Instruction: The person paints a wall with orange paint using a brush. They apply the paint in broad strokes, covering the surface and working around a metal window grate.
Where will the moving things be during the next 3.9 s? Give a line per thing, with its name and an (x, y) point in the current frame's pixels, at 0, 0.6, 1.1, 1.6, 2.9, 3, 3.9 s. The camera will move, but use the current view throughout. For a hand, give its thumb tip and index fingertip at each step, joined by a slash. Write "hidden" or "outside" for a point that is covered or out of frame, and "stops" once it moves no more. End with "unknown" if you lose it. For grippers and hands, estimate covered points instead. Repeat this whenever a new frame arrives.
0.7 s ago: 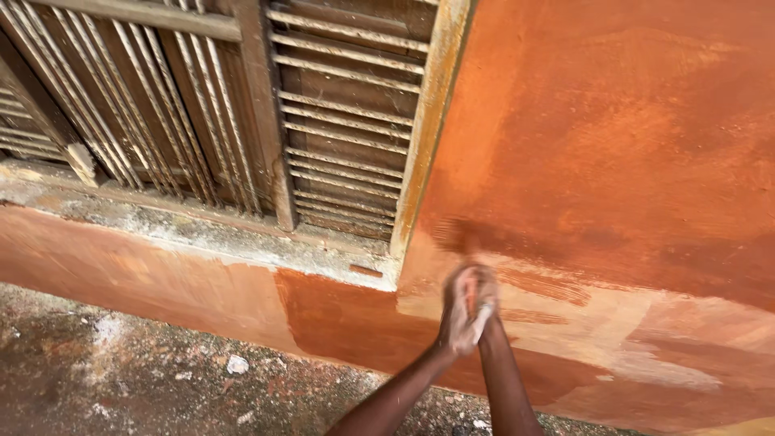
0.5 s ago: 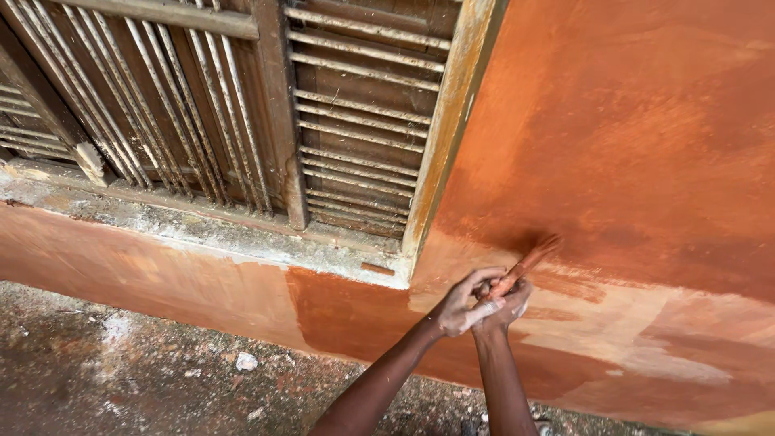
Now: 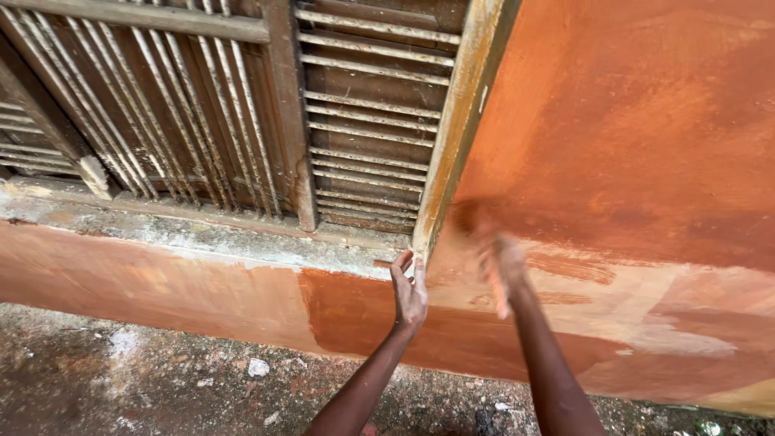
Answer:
orange paintbrush: (487, 252) (469, 266) (455, 250) (419, 203) (507, 248) (550, 256) (470, 266)
left hand: (419, 263)/(406, 254) (415, 250)/(415, 245) (436, 280)/(452, 300) (416, 229)/(442, 252) (450, 297)/(450, 279) (439, 284)/(438, 271) (416, 251)/(407, 241)
right hand: (498, 236)/(483, 243) (468, 253)/(458, 253) (454, 252)/(452, 255) (477, 256)/(459, 270) (509, 295)/(529, 285) (540, 290)/(557, 286) (465, 287)/(481, 268)

